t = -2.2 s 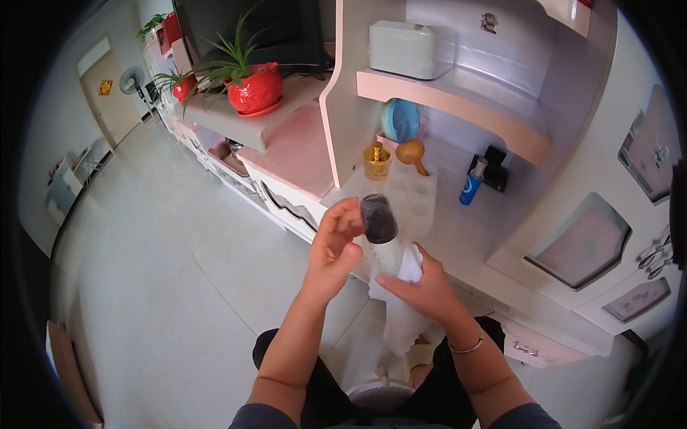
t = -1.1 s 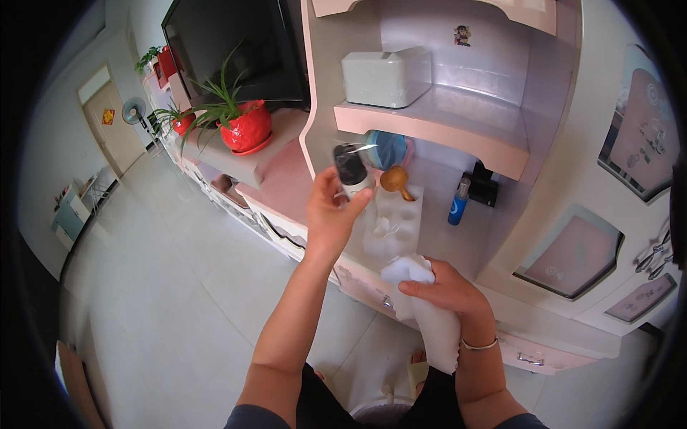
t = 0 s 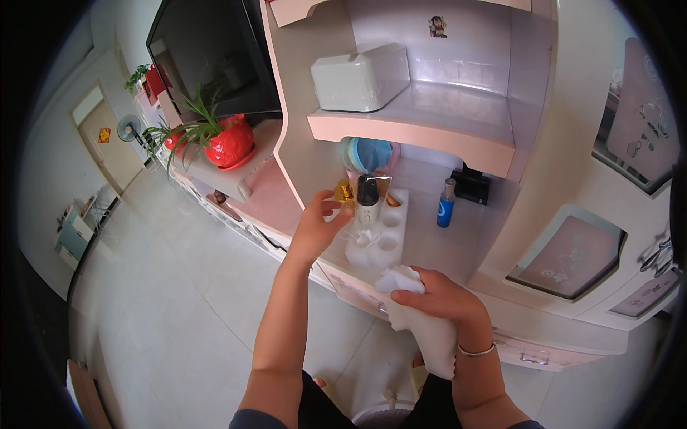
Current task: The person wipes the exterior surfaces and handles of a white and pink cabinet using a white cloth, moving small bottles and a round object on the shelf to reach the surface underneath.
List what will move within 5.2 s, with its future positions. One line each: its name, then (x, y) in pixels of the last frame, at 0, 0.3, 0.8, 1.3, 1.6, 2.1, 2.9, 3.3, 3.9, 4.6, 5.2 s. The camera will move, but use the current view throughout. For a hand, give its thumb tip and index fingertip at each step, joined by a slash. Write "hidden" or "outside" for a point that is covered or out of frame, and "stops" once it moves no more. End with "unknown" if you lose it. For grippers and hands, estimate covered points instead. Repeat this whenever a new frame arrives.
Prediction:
white cloth: (420, 322) (425, 322) (420, 304) (422, 309) (420, 309) (421, 310) (420, 310) (419, 293) (358, 358) (312, 316) (321, 316)
small brown gourd: (386, 191) (386, 191) (386, 191) (386, 191) (386, 191) (385, 184) (328, 160) (281, 215) (301, 320) hidden hidden
left hand: (349, 214)/(333, 194) (328, 222)/(324, 213) (339, 166)/(344, 171) (344, 149)/(363, 164) (357, 150)/(372, 169) (385, 169)/(387, 172) (320, 156)/(322, 154) (266, 217)/(269, 197) (305, 345)/(306, 285) (343, 334)/(342, 314) (352, 333)/(349, 309)
right hand: (395, 297)/(398, 277) (402, 288)/(409, 270) (410, 257)/(415, 251) (406, 263)/(415, 254) (404, 264)/(413, 257) (405, 265)/(416, 256) (413, 259)/(417, 247) (425, 254)/(423, 242) (340, 311)/(331, 306) (326, 342)/(309, 310) (328, 338)/(318, 320)

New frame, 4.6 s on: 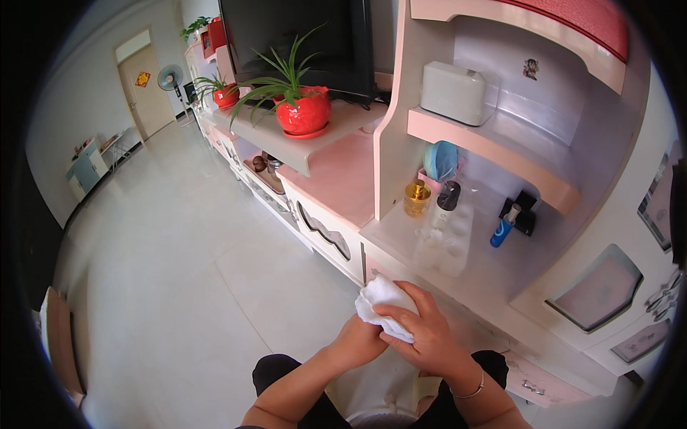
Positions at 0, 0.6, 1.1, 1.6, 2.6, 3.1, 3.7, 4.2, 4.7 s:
white cloth: (384, 305) (390, 306) (429, 336) (447, 322) (447, 340) (478, 357) (491, 290) (481, 274) (489, 309)
small brown gourd: hidden hidden (419, 302) (397, 283) (433, 317) (458, 292) (508, 215) (481, 198) (486, 207)
left hand: (397, 329)/(402, 308) (407, 328)/(409, 304) (423, 328)/(407, 285) (403, 304)/(381, 256) (425, 320)/(431, 302) (440, 311)/(438, 273) (464, 304)/(464, 269) (457, 301)/(459, 273) (457, 300)/(460, 276)
right hand: (389, 334)/(385, 298) (389, 330)/(389, 310) (452, 284)/(428, 279) (476, 271)/(437, 275) (464, 289)/(449, 291) (453, 323)/(469, 272) (494, 224)/(522, 198) (469, 203)/(495, 183) (482, 245)/(501, 228)

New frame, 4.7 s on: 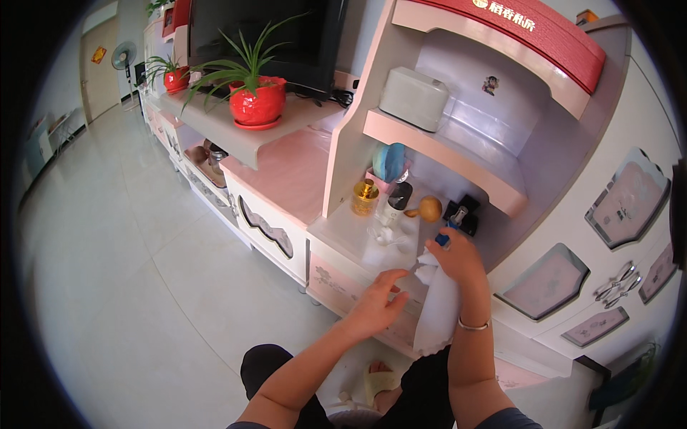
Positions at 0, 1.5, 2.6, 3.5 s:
white cloth: (436, 304) (415, 331) (494, 259) (482, 253)
white bottle with black cap: (395, 205) (395, 205) (476, 96) (506, 118)
small brown gourd: (428, 209) (428, 209) (516, 114) (521, 137)
white foam tray with holes: (392, 238) (394, 248) (487, 142) (504, 150)
left hand: (406, 296)/(406, 273) (371, 272)/(361, 251) (457, 151)/(444, 134) (484, 151)/(474, 137)
right hand: (426, 243)/(443, 227) (403, 279)/(409, 266) (493, 169)/(505, 163) (502, 170)/(510, 163)

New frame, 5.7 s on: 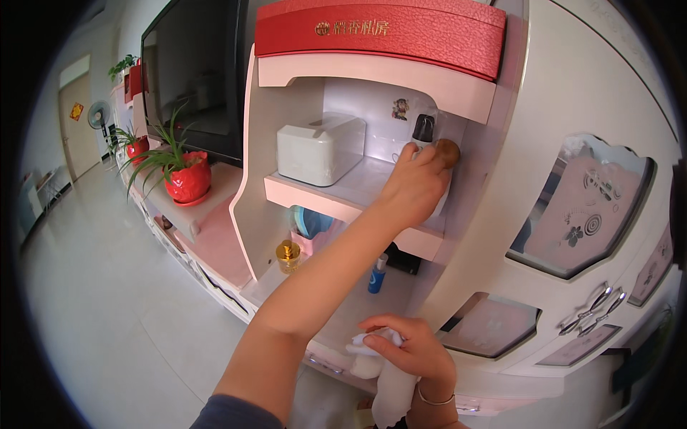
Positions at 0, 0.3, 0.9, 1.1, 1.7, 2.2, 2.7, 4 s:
white cloth: (389, 378) (402, 374) (401, 373) (404, 373) (389, 372) (374, 388) (378, 386) (363, 301)
blue spray bottle: (377, 276) (377, 276) (377, 276) (377, 276) (377, 276) (377, 276) (379, 275) (443, 156)
left hand: (430, 184)/(440, 178) (437, 171)/(433, 171) (443, 164)/(449, 163) (434, 154)/(449, 148) (368, 193)/(371, 185) (376, 270)/(368, 249) (384, 284)/(376, 263) (453, 164)/(436, 145)
right hand: (369, 340)/(365, 328) (382, 337)/(381, 324) (385, 337)/(380, 326) (385, 336)/(383, 325) (370, 333)/(372, 323) (344, 355)/(344, 342) (345, 354)/(342, 340) (376, 239)/(408, 205)

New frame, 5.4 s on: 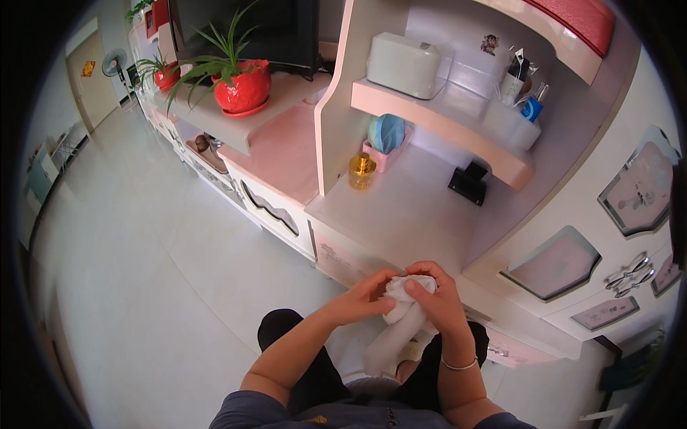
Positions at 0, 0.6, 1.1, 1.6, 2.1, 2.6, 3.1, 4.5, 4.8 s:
white cloth: (399, 317) (377, 339) (392, 381) (506, 316) (501, 315) (525, 324) (421, 243) (381, 213) (362, 195)
left hand: (396, 294)/(403, 279) (361, 327)/(360, 300) (368, 367)/(373, 361) (454, 322)/(480, 316) (488, 333)/(502, 307) (509, 329)/(523, 320) (391, 239)/(418, 223) (342, 247)/(343, 208) (325, 247)/(319, 216)
right hand: (404, 285)/(407, 269) (388, 333)/(387, 319) (417, 401)/(414, 379) (530, 330)/(534, 316) (501, 331)/(513, 309) (525, 341)/(534, 321) (441, 257)/(437, 241) (396, 213)/(387, 205) (368, 202)/(356, 190)

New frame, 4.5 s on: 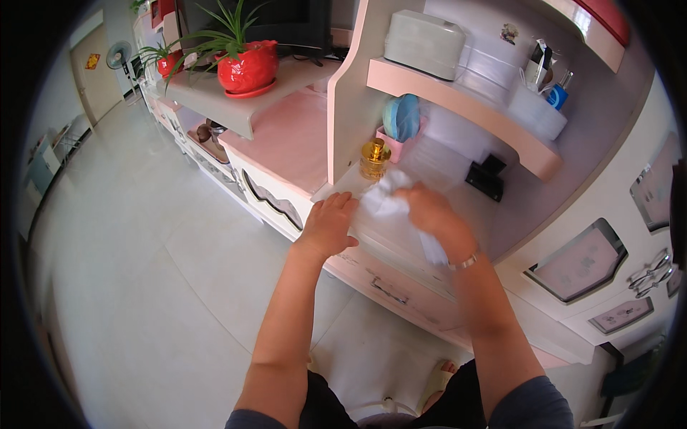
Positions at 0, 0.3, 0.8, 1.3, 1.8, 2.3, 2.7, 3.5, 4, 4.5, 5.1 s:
white cloth: (395, 206) (375, 185) (414, 335) (518, 318) (559, 346) (560, 348) (562, 347) (558, 347) (557, 348) (556, 348) (595, 349)
left hand: (350, 243)/(353, 200) (332, 242)/(326, 208) (330, 280)/(323, 260) (504, 341)/(525, 314) (538, 360)/(562, 338) (539, 356)/(561, 335) (551, 348)/(564, 336) (544, 349)/(561, 334) (536, 353)/(557, 336) (540, 350)/(557, 335) (576, 355)/(596, 335)
right hand: (411, 207)/(401, 198) (382, 193)/(369, 179) (438, 328)/(419, 323) (515, 329)/(517, 312) (557, 364)/(572, 344) (561, 362)/(576, 345) (563, 358)/(574, 345) (559, 360)/(572, 344) (557, 366)/(572, 347) (555, 364)/(570, 345) (603, 348)/(609, 341)

